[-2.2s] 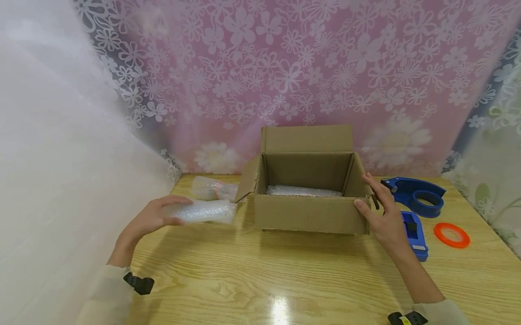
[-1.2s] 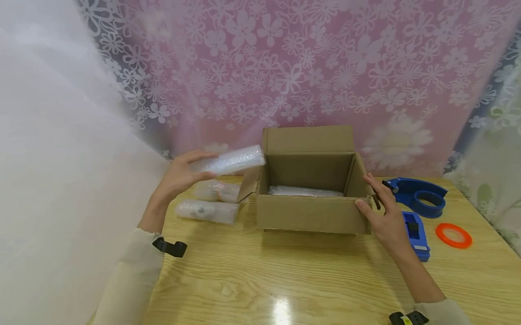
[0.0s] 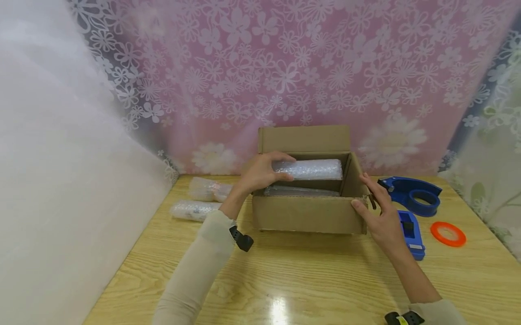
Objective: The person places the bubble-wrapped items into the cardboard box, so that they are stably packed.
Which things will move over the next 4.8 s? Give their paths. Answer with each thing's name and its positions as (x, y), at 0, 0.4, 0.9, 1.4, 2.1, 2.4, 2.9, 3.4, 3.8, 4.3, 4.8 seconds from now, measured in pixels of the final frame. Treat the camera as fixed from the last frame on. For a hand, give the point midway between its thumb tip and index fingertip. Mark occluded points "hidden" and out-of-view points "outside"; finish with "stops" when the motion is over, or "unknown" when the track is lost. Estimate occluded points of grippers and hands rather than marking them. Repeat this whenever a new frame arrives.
bubble-wrapped long white box: (306, 170) (304, 174) (305, 175) (298, 186) stops
bubble-wrapped tapered white tube: (201, 211) (201, 211) (201, 211) (201, 211) (201, 211) (201, 211) (201, 211) (205, 211) (207, 214) (201, 216) (191, 198)
left hand: (301, 170) (299, 174) (298, 172) (295, 168) (261, 158) (240, 173) (218, 195) (210, 209) (210, 213) (200, 216) (190, 202)

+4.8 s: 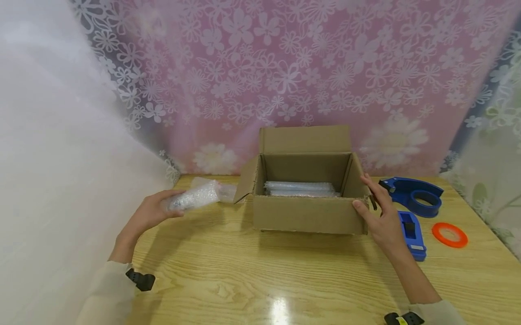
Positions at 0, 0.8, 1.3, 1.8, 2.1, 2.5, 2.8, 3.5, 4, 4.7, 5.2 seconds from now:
bubble-wrapped tapered white tube: (191, 198) (222, 166) (264, 161) (301, 170) (317, 171) (317, 173) (318, 174) (316, 181) (316, 182) (302, 193) (302, 193)
left hand: (191, 201) (218, 171) (257, 166) (294, 173) (307, 174) (310, 175) (311, 176) (310, 181) (309, 182) (309, 183) (302, 168)

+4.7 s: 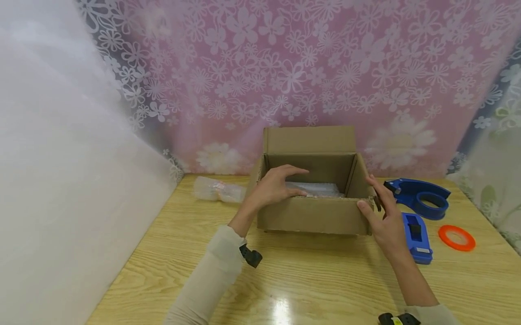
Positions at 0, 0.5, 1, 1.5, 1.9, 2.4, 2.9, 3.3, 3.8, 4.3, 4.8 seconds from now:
bubble-wrapped pinkish bottle: (220, 190) (220, 190) (220, 190) (220, 190) (220, 190) (228, 192) (229, 190) (230, 190) (231, 175) (233, 152) (266, 149)
left hand: (313, 183) (306, 169) (260, 157) (238, 163) (229, 176) (227, 188) (229, 189) (229, 190) (225, 177) (224, 154) (253, 147)

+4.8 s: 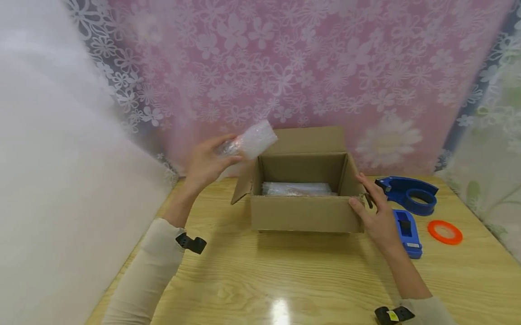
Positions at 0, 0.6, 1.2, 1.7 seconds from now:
bubble-wrapped pinkish bottle: (247, 144) (292, 156) (305, 169) (305, 179)
left hand: (245, 149) (291, 158) (305, 168) (305, 175)

